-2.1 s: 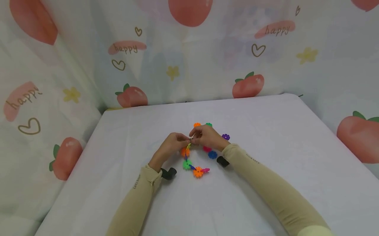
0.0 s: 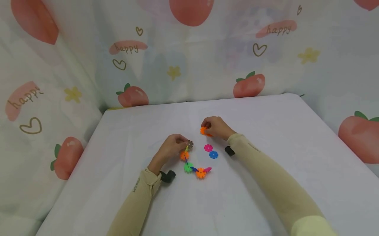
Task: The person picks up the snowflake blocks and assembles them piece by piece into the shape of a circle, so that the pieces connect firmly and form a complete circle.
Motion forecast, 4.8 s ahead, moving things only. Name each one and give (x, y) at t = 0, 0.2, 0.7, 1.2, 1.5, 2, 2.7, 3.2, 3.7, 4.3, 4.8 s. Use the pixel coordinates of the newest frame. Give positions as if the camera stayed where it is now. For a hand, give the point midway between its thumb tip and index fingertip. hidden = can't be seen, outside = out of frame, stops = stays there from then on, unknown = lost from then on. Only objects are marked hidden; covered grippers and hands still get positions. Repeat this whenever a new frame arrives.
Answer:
orange snowflake block: (203, 131) (203, 133) (200, 138) (196, 142) (194, 143) (193, 142) (187, 141) stops
green snowflake block: (210, 125) (210, 125) (210, 125) (210, 125) (210, 125) (210, 125) (210, 125) (212, 127) (217, 128) (212, 131) (197, 136)
left hand: (195, 143) (196, 143) (195, 143) (196, 143) (195, 144) (195, 143) (191, 144) stops
right hand: (210, 130) (210, 133) (206, 138) (203, 142) (201, 143) (200, 143) (212, 130) (217, 129) (222, 129) (218, 129) (205, 134)

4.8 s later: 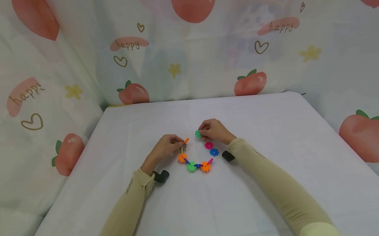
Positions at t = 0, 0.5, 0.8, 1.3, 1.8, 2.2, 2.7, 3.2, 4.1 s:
multicolored snowflake block chain: (182, 158) (182, 159) (181, 159) (181, 159) (180, 159) (180, 160) (180, 162) (180, 161) (182, 168)
orange snowflake block: (187, 141) (187, 141) (186, 142) (185, 142) (185, 142) (185, 143) (184, 143) (180, 144) (180, 149)
green snowflake block: (198, 134) (191, 137) (190, 138) (190, 139) (189, 139) (189, 140) (188, 140) (184, 140) (184, 144)
blue snowflake block: (214, 152) (214, 152) (214, 152) (214, 152) (214, 152) (214, 152) (214, 152) (214, 152) (203, 145)
right hand: (206, 132) (199, 135) (198, 137) (197, 138) (196, 137) (196, 137) (202, 135) (216, 145) (212, 145)

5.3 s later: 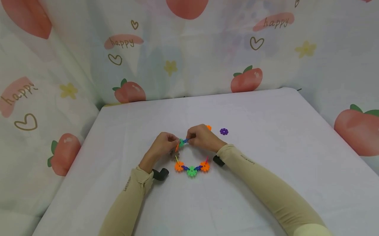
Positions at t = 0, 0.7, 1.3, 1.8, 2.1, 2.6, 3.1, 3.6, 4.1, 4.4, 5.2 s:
orange snowflake block: (177, 148) (177, 147) (175, 149) (174, 151) (175, 151) (175, 151) (174, 152) (174, 153) (173, 153) (174, 153) (172, 156)
green snowflake block: (181, 143) (181, 142) (178, 144) (177, 145) (177, 146) (178, 145) (178, 147) (178, 148) (176, 148) (177, 149) (174, 150)
blue snowflake block: (185, 141) (185, 140) (182, 140) (180, 142) (181, 142) (182, 142) (182, 142) (181, 144) stops
pink snowflake block: hidden hidden (208, 142) (208, 142) (204, 141) (191, 140) (189, 141) (187, 142) (186, 142) stops
right hand: (195, 142) (201, 140) (213, 143) (215, 140) (211, 138) (199, 138) (196, 139) (194, 139) (193, 140) (193, 140) (202, 133)

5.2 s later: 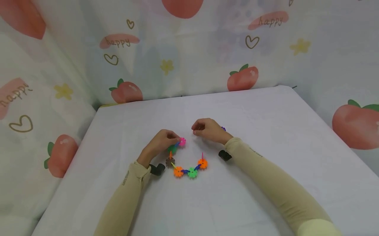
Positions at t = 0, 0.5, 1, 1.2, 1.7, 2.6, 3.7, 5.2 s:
multicolored snowflake block chain: (178, 172) (182, 170) (183, 171) (183, 171) (184, 171) (185, 173) stops
orange snowflake block: (171, 155) (170, 156) (170, 157) (170, 157) (171, 157) (171, 158) (172, 159) (170, 165)
green snowflake block: (172, 149) (170, 150) (170, 150) (170, 150) (170, 151) (170, 152) (171, 153) (167, 159)
blue snowflake block: (177, 145) (174, 144) (174, 145) (174, 145) (174, 145) (174, 146) (174, 147) (168, 153)
pink snowflake block: (182, 142) (178, 140) (178, 141) (178, 142) (178, 142) (179, 142) (178, 143) (171, 149)
purple snowflake block: (223, 128) (222, 129) (222, 129) (223, 130) (219, 131) (189, 140) (183, 141) (176, 143)
left hand: (187, 140) (183, 139) (183, 140) (183, 140) (183, 140) (185, 141) (184, 140) (179, 144)
right hand: (200, 131) (220, 127) (228, 130) (229, 130) (227, 129) (199, 140) (194, 136) (219, 128)

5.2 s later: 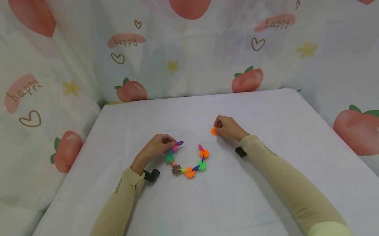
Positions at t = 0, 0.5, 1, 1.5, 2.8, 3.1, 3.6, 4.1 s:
orange snowflake block: (214, 131) (204, 134) (192, 139) (188, 141) (183, 144) (183, 144) (184, 145) (186, 146)
left hand: (183, 144) (183, 143) (183, 143) (184, 143) (181, 145) (189, 146) (192, 147) (194, 148)
right hand: (222, 129) (212, 132) (199, 137) (195, 139) (212, 145) (203, 150) (197, 150) (197, 150)

